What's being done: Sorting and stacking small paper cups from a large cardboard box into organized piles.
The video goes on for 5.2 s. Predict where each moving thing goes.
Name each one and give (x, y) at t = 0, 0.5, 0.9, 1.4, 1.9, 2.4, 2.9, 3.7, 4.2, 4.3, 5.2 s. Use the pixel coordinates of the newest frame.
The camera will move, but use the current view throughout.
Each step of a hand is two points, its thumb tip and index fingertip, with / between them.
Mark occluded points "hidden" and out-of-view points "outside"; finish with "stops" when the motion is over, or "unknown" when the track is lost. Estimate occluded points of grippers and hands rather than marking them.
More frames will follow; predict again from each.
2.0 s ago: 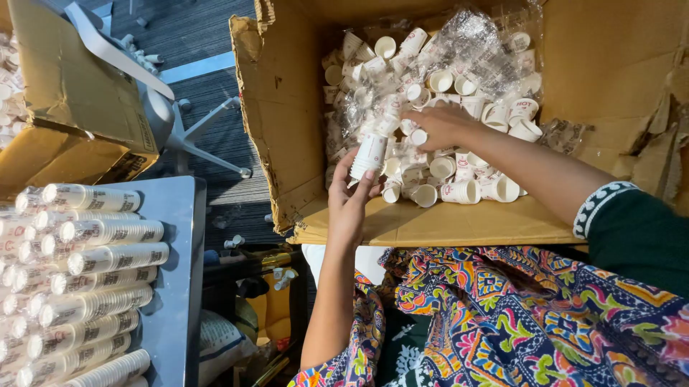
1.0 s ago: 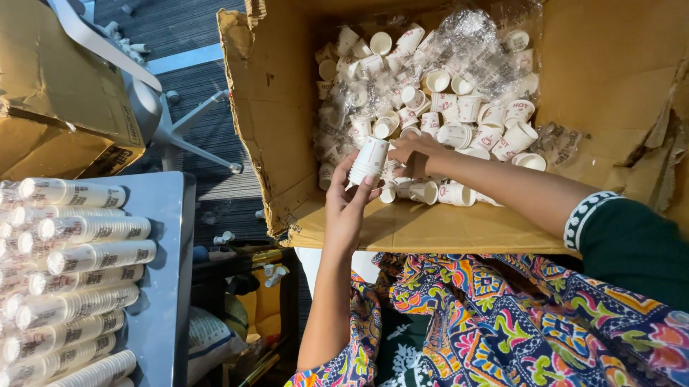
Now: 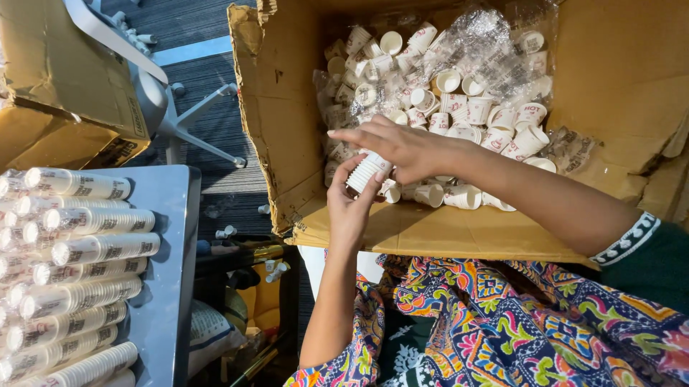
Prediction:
tall stack of white paper cups: (367, 173) (357, 167) (363, 170) (350, 167) (361, 170) (369, 175) stops
white paper cup with red print: (376, 128) (371, 115) (364, 130) hidden hidden hidden hidden hidden hidden hidden hidden
white paper cup with red print: hidden hidden hidden hidden (392, 146) (363, 125) (361, 144) hidden hidden hidden hidden
white paper cup with red print: hidden hidden hidden hidden hidden hidden hidden (387, 138) (384, 123) (384, 116) hidden
left hand: (380, 175)/(367, 157) (349, 168)/(351, 155) (349, 166)/(361, 156) (344, 161)/(346, 148) (361, 166)/(358, 152) (371, 170)/(366, 152) (369, 171)/(360, 158) (363, 166)/(361, 155) stops
right hand: (392, 170)/(334, 134) (369, 127)/(358, 104) (363, 138)/(359, 120) (373, 151)/(364, 136) (402, 155)/(386, 136) (368, 122)/(364, 115) (368, 141)/(358, 150) (369, 115)/(359, 117) (371, 144)/(369, 123) (369, 132)/(367, 111) (374, 118)/(365, 117)

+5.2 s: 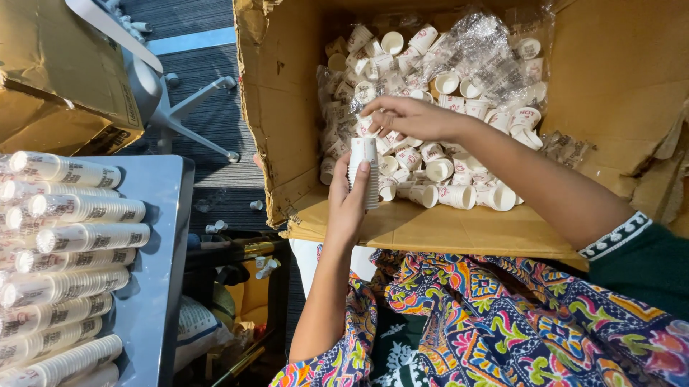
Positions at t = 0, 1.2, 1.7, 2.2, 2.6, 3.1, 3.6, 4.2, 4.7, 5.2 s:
tall stack of white paper cups: (364, 173) (369, 170) (375, 174) (381, 179) (388, 186) (371, 166) (372, 158) (374, 159) (386, 170) (382, 166)
small bunch of nested paper cups: hidden hidden (402, 96) (386, 117) (393, 100) (375, 123) hidden hidden hidden hidden
white paper cup with red print: hidden hidden hidden hidden hidden hidden hidden (406, 117) (391, 130) hidden
left hand: (364, 163)/(363, 151) (371, 164)/(370, 154) (378, 168)/(374, 154) (380, 171)/(346, 134) (387, 179)/(377, 135) (361, 163)/(356, 141) (369, 162)/(359, 132) (372, 164)/(362, 134) (385, 173)/(374, 144) (386, 170)/(368, 134)
right hand: (373, 117)/(364, 116) (435, 154)/(415, 122) (397, 108)/(400, 82) (382, 127)/(393, 102) (395, 95)/(395, 88) (386, 126)/(383, 114) (387, 102)/(368, 90) (417, 133)/(407, 122) (409, 132)/(365, 99) (416, 135)/(406, 120)

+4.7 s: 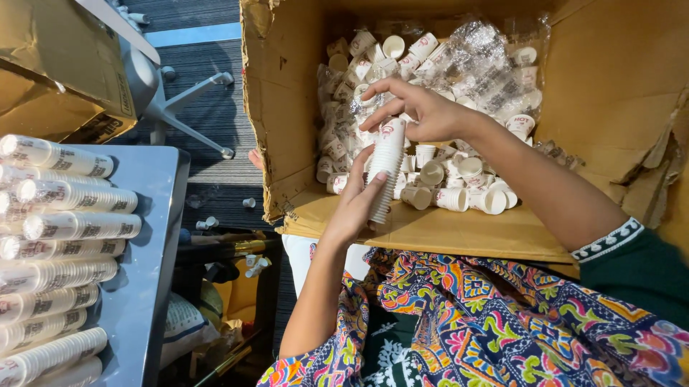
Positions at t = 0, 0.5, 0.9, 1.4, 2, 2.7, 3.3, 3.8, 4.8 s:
tall stack of white paper cups: (384, 172) (381, 167) (377, 166) (377, 167) (378, 173) (371, 166) (375, 170) (382, 174) (371, 169)
white paper cup with red print: hidden hidden (410, 82) (386, 90) (378, 127) hidden hidden hidden hidden
clear plastic sleeve: hidden hidden hidden hidden hidden (479, 48) (417, 59) (395, 60) (362, 49)
left hand: (384, 174)/(373, 145) (385, 172)/(369, 135) (378, 171)/(364, 136) (377, 173)/(363, 134) (385, 173)/(351, 133) (376, 167)/(355, 130) (379, 174)/(360, 132) (385, 177)/(367, 134) (374, 179)/(347, 133)
right hand: (410, 135)/(367, 100) (413, 139)/(404, 124) (407, 101)/(405, 72) (387, 87)/(380, 75) (383, 130)/(384, 122) (488, 101)/(481, 83) (433, 63)/(432, 48) (399, 92)/(404, 80) (400, 102)/(401, 94)

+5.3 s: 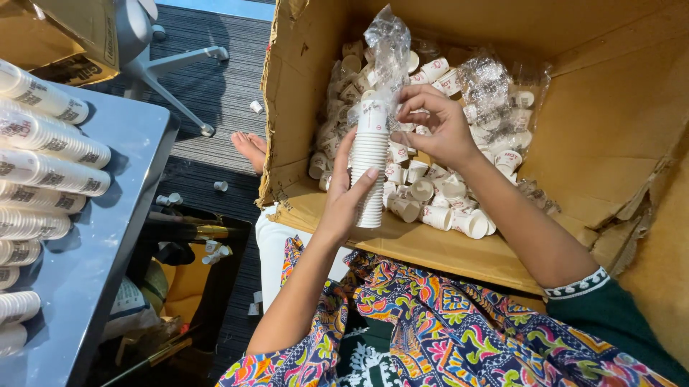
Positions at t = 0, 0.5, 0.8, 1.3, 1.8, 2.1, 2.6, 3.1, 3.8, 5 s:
tall stack of white paper cups: (369, 163) (376, 166) (373, 167) (375, 166) (359, 159) (350, 150) (359, 120) (370, 138) (363, 161) (351, 141)
clear plastic sleeve: (388, 56) (361, 85) (356, 96) (372, 82) (365, 79) (346, 84) (351, 98) (369, 130) (363, 161) (351, 141)
left hand: (376, 171)/(358, 128) (384, 173)/(362, 132) (381, 172)/(359, 133) (380, 173)/(363, 140) (359, 162)/(345, 145) (341, 157)/(340, 140) (365, 172)/(343, 139) (359, 169)/(348, 169) (383, 185)/(378, 182) (373, 177)/(365, 153)
right hand: (394, 138)/(400, 120) (403, 134)/(390, 96) (382, 142)/(384, 104) (403, 116)/(402, 108) (385, 162)/(376, 152) (369, 212)/(357, 133) (388, 169)/(380, 116) (388, 167)/(401, 151) (387, 165)/(392, 139) (380, 165)/(399, 160)

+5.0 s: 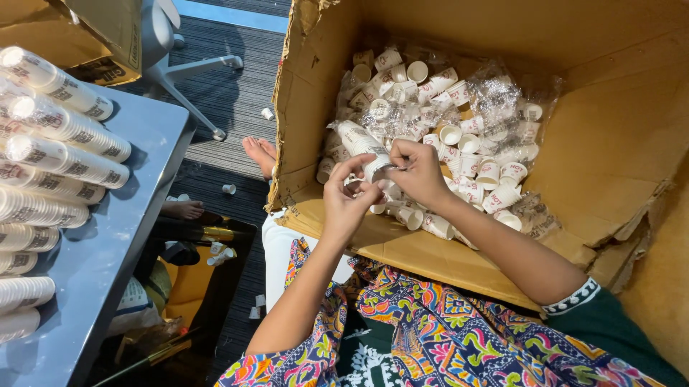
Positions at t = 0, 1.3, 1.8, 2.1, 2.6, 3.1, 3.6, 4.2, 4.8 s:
tall stack of white paper cups: (363, 147) (297, 143) (35, 226) (51, 209) stops
clear plastic sleeve: (363, 147) (297, 143) (35, 226) (51, 209) stops
left hand: (382, 183)/(375, 159) (321, 173)/(307, 147) (103, 224)/(32, 239) (117, 211)/(22, 247) (387, 196)/(380, 163) (382, 191)/(364, 144) (376, 204)/(375, 187) (386, 219)/(374, 200) (380, 205)/(373, 173)
right hand: (390, 172)/(408, 167) (374, 171)/(358, 181) (385, 167)/(374, 158) (390, 163)/(386, 136) (407, 184)/(399, 182) (388, 167)/(381, 160) (415, 137)/(407, 128) (393, 71)/(391, 70) (396, 117)/(389, 101)

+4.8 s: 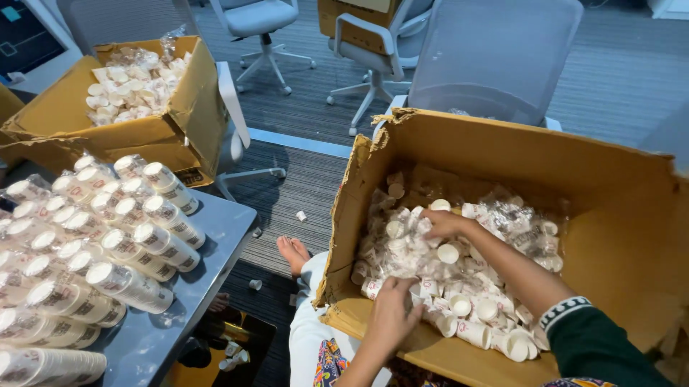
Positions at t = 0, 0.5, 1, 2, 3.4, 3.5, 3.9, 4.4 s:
short stack of white paper cups: hidden (413, 276) (414, 272) (393, 268) (405, 276) stops
few nested white paper cups: hidden (459, 227) (448, 246) hidden hidden hidden hidden hidden
white paper cup with red print: hidden hidden hidden hidden hidden hidden (429, 250) (417, 270)
left hand: (422, 308)/(415, 278) (425, 282)/(401, 257) (422, 277)/(405, 257) (390, 260)/(386, 248) (409, 271)/(398, 258) (410, 272)/(400, 259) (413, 273)/(405, 266) (403, 265)/(397, 254)
right hand: (427, 233)/(420, 219) (452, 237)/(454, 212) (447, 258)/(445, 231) (431, 307)/(416, 290) (450, 282)/(443, 261) (457, 286)/(448, 267) (433, 257)/(434, 237) (426, 273)/(426, 273)

